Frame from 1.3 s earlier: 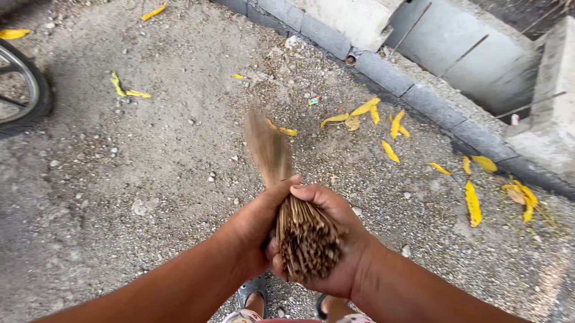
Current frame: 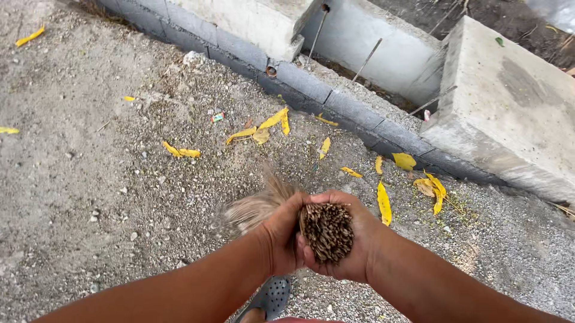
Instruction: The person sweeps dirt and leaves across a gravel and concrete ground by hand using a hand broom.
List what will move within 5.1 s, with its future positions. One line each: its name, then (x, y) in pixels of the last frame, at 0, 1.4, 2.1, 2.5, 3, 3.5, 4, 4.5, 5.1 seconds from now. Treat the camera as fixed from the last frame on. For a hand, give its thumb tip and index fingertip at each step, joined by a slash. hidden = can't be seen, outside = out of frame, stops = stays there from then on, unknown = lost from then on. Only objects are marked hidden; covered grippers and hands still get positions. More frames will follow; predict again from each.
stick hand broom with black band: (295, 214) (262, 193) (178, 157) (68, 221) (52, 197) (150, 189) (68, 198) (149, 137) (137, 141)
left hand: (317, 196)/(336, 219) (188, 222)/(198, 230) (32, 303)/(58, 293) (22, 293)/(48, 292) outside/(24, 291) outside/(7, 286) outside/(15, 258) outside (11, 216)/(28, 218)
right hand: (317, 197)/(306, 216) (281, 184)/(264, 214) (190, 138)/(182, 167) (85, 188)/(85, 222) (66, 186)/(64, 217) (174, 171)/(164, 186) (91, 183)/(78, 221) (167, 125)/(152, 143) (145, 129)/(142, 156)

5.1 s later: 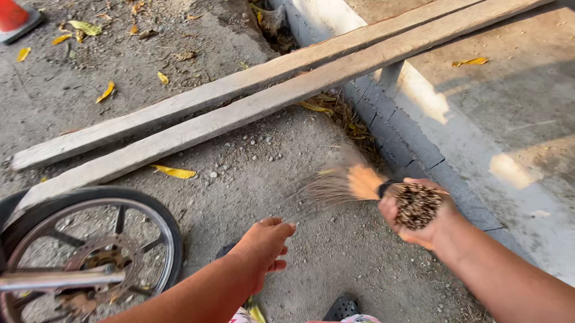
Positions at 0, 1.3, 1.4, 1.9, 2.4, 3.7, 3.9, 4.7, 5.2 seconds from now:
stick hand broom with black band: (385, 189) (488, 246) (458, 239) (424, 231) (420, 235) outside outside (469, 319) outside
broad yellow leaf: (174, 171) (174, 171) (174, 171) (394, 196) outside hidden hidden hidden hidden
left hand: (293, 227)/(284, 225) (340, 211)/(336, 225) (351, 209)/(347, 224) (365, 224)/(356, 234) (383, 209)/(374, 219) (439, 299)/(423, 300) outside (483, 311)/(424, 317) (503, 306)/(455, 302)
right hand: (402, 184)/(379, 202) (521, 261)/(488, 253) (465, 247)/(441, 247) (454, 242)/(418, 236) (447, 255)/(412, 247) outside outside outside/(468, 305) outside

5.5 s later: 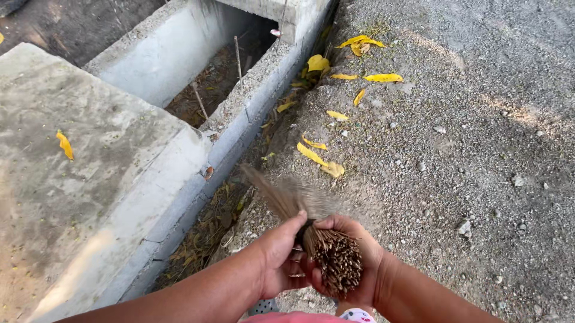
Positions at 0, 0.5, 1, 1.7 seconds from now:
stick hand broom with black band: (305, 233) (352, 210) (277, 202) (427, 191)
long yellow leaf: (311, 154) (311, 154) (222, 169) (268, 144)
pale tan leaf: (333, 169) (333, 169) (235, 153) hidden
left hand: (306, 214)/(320, 244) (360, 181)/(378, 207) (284, 189)/(294, 198) (371, 174)/(362, 187)
right hand: (320, 224)/(304, 246) (365, 194)/(345, 210) (282, 186)/(273, 209) (429, 177)/(421, 187)

